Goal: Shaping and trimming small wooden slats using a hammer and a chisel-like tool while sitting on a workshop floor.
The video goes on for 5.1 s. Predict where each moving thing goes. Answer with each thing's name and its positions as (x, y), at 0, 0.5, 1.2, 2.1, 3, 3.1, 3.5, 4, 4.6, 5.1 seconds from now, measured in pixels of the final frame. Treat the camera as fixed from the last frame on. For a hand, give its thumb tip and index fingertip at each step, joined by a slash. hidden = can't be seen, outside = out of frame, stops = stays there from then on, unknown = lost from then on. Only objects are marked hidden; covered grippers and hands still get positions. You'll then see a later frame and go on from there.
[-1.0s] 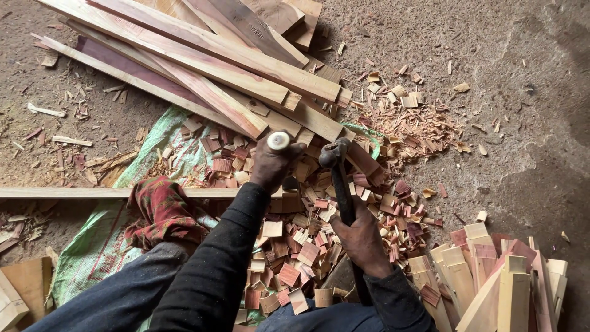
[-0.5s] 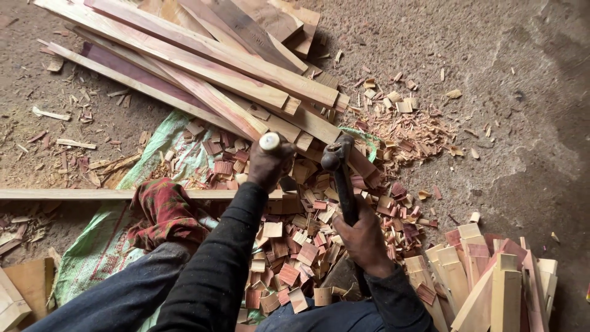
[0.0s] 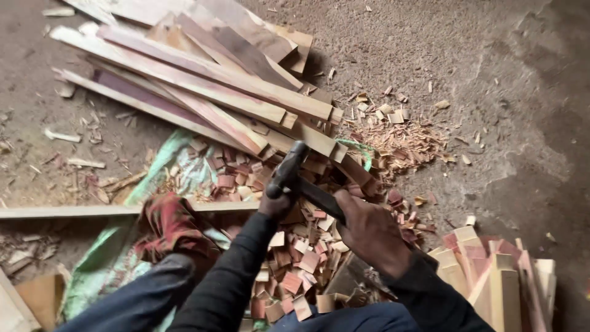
dark-handled metal hammer: (315, 195) (309, 194) (303, 205) (327, 205) (325, 208) (324, 207) (322, 200) (333, 213) (336, 213) (338, 212)
chisel with pale wooden handle: (275, 191) (271, 186) (267, 181) (320, 249) (319, 251) (318, 250) (327, 223) (278, 160) (276, 157) (288, 157)
long pale wooden slat: (120, 210) (120, 210) (120, 210) (96, 219) (97, 218) (95, 214) (107, 219) stops
left hand: (300, 188)/(294, 164) (282, 184)/(290, 170) (279, 188)/(276, 172) (247, 220)/(238, 197) (241, 217)/(241, 206) (238, 210)/(240, 199) (309, 271)/(332, 251) (303, 157)/(290, 156) (299, 156)/(290, 154) (310, 158)/(303, 161)
right hand: (341, 217)/(338, 193) (323, 210)/(332, 199) (314, 228)/(325, 205) (316, 214)/(317, 221) (312, 217)/(310, 214) (311, 215)/(309, 217) (330, 206)/(314, 208) (331, 234)/(348, 212) (336, 238)/(349, 213) (342, 238)/(350, 219)

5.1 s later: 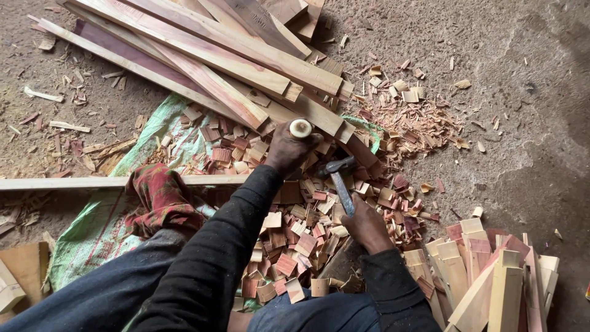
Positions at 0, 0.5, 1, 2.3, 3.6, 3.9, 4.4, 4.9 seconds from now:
dark-handled metal hammer: (343, 194) (350, 178) (336, 196) (402, 173) (345, 182) (348, 183) (321, 175) (315, 174)
chisel with pale wooden handle: (300, 134) (307, 159) (304, 185) (294, 150) (282, 136) (277, 134) (277, 153) (278, 165)
left hand: (322, 137)/(314, 139) (323, 167)/(330, 165) (318, 171)/(317, 155) (319, 150)/(307, 155) (310, 132)/(295, 142) (305, 131)/(296, 140) (303, 156)/(304, 143) (291, 175)/(291, 163)
right hand: (345, 219)/(354, 202) (358, 203)/(360, 191) (350, 220)/(353, 201) (367, 194)/(377, 184) (332, 208)/(344, 213) (334, 209)/(339, 203) (344, 196)/(350, 182) (335, 210)/(337, 200)

